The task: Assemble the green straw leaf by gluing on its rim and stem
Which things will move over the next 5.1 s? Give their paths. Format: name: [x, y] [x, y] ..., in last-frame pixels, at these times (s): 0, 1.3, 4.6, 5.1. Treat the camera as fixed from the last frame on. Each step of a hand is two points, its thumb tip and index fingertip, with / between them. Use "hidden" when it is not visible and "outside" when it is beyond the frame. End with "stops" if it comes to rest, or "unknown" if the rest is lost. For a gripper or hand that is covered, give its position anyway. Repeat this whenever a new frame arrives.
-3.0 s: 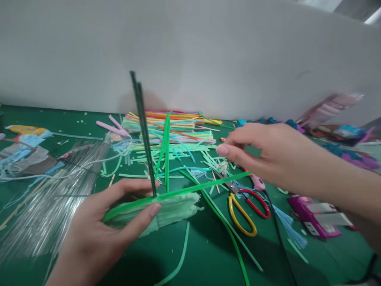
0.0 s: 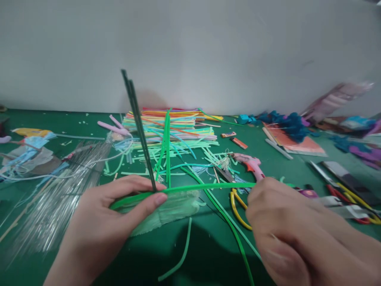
mint green pipe-cleaner leaf with wire stem: [160, 211] [156, 211] [128, 164] [120, 164]
long bright green pipe-cleaner rim: [208, 186] [183, 176] [218, 210] [217, 210]
left hand: [162, 194]/[159, 193] [159, 186]/[151, 166] [140, 201]/[113, 169] [124, 198]/[101, 170]

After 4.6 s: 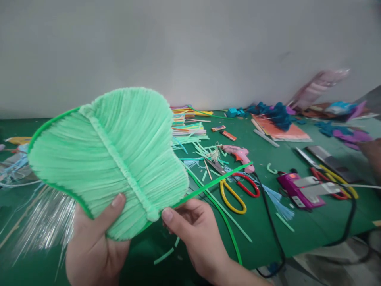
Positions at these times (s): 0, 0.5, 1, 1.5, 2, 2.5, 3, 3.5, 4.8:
mint green pipe-cleaner leaf with wire stem: [113, 159] [108, 160] [135, 160] [153, 161] [150, 161] [144, 161] [146, 167] [149, 166] [145, 157]
long bright green pipe-cleaner rim: [196, 193] [200, 195] [215, 208] [229, 221] [239, 214] [235, 216] [191, 248] [234, 233] [232, 176]
light pink hot glue gun: [239, 154] [239, 154] [239, 154] [241, 154] [257, 139] [220, 161] [212, 161] [206, 169] [246, 165]
left hand: [128, 191]/[102, 165] [113, 189]/[91, 167] unknown
right hand: [154, 229]/[166, 213] [148, 253]/[154, 225] [257, 188]/[262, 185] [238, 157]/[249, 159] [244, 150]/[257, 160] [217, 172]/[231, 186] [206, 173]/[213, 182] [202, 183]/[213, 193] [232, 175]/[245, 192]

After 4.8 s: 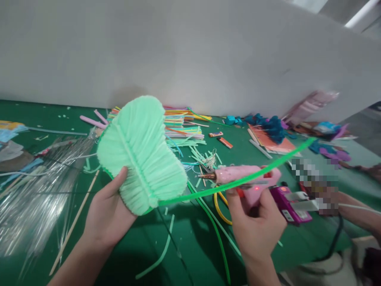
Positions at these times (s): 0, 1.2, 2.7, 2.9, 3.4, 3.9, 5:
mint green pipe-cleaner leaf with wire stem: [138, 157] [138, 159] [138, 161] [138, 162] [140, 164] [143, 167] [146, 172]
long bright green pipe-cleaner rim: [229, 187] [238, 202] [230, 196] [231, 198] [233, 203] [237, 213] [240, 237]
light pink hot glue gun: [247, 178] [219, 186] [225, 183] [226, 183] [228, 180] [231, 177] [231, 176]
left hand: [129, 170]/[134, 154] [123, 171]/[130, 156] [127, 172]/[129, 158] [127, 173]/[130, 157] [129, 173]/[133, 158] [133, 174]/[138, 161] [137, 178]/[141, 166]
right hand: [230, 186]/[242, 205] [213, 196]/[224, 214] [219, 192]/[229, 211] [219, 193]/[232, 214] [220, 190]/[229, 206] [222, 190]/[240, 208] [223, 186]/[234, 203]

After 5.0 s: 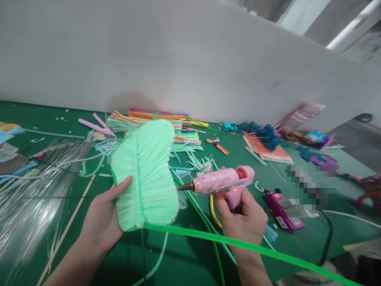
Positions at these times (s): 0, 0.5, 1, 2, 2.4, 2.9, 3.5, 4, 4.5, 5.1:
mint green pipe-cleaner leaf with wire stem: [143, 176] [142, 175] [142, 175] [141, 176] [140, 175] [140, 174] [139, 174] [124, 166] [123, 166] [135, 176]
long bright green pipe-cleaner rim: [235, 243] [235, 237] [234, 237] [235, 242] [235, 239] [235, 236] [229, 227] [203, 203] [199, 200] [205, 199]
light pink hot glue gun: [226, 182] [227, 188] [226, 189] [224, 188] [221, 195] [223, 192] [214, 166] [220, 169] stops
left hand: [134, 182]/[138, 170] [132, 181]/[137, 168] [133, 181]/[137, 169] [132, 181]/[137, 170] [131, 181]/[135, 168] [130, 181]/[136, 168] [128, 180]/[131, 167] [118, 176]/[110, 158] [119, 179]/[103, 158] [127, 181]/[120, 162]
right hand: [219, 192]/[229, 209] [219, 196]/[229, 216] [218, 197]/[220, 203] [217, 196]/[224, 212] [215, 201]/[212, 192] [216, 198]/[213, 196] [211, 170]/[217, 177] [198, 209]/[186, 217] [194, 198]/[194, 214] [193, 201]/[192, 215]

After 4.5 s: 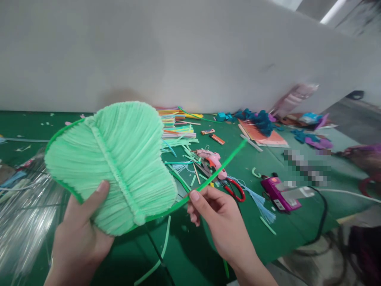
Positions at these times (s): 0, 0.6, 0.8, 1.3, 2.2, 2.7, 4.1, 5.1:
mint green pipe-cleaner leaf with wire stem: [114, 167] [128, 176] [129, 176] [132, 179] [134, 180] stops
long bright green pipe-cleaner rim: [195, 193] [201, 191] [201, 190] [200, 186] [193, 182] [187, 178] [180, 174] [178, 173]
left hand: [111, 181]/[92, 161] [120, 182]/[111, 164] [122, 182]/[115, 164] [124, 185]/[117, 166] [128, 182]/[118, 166] [130, 181]/[119, 166] [130, 182]/[121, 166] [128, 183]/[116, 167]
right hand: [189, 192]/[190, 208] [188, 195]/[188, 209] [187, 196]/[187, 207] [193, 190]/[188, 177] [186, 190]/[196, 161] [183, 190]/[190, 179] [187, 185]/[180, 178] [182, 190]/[181, 180]

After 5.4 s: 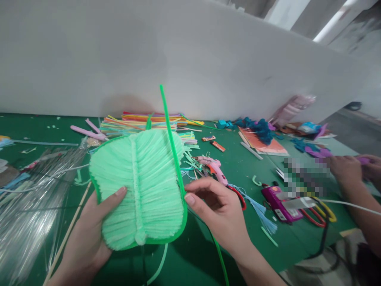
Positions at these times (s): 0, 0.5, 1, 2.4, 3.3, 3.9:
long bright green pipe-cleaner rim: [180, 180] [181, 180] [183, 178] [207, 197] [216, 209] [218, 218]
light pink hot glue gun: [213, 167] [213, 167] [212, 166] [209, 154] [208, 164] [210, 158]
left hand: [132, 188]/[119, 172] [131, 188]/[121, 172] [132, 189]/[121, 171] [125, 193]/[119, 177] [128, 191]/[125, 178] [127, 193]/[125, 178]
right hand: [184, 196]/[185, 192] [186, 196]/[186, 194] [209, 180]/[221, 176] [203, 166]/[205, 164] [206, 173]/[208, 167] [210, 168]/[213, 168]

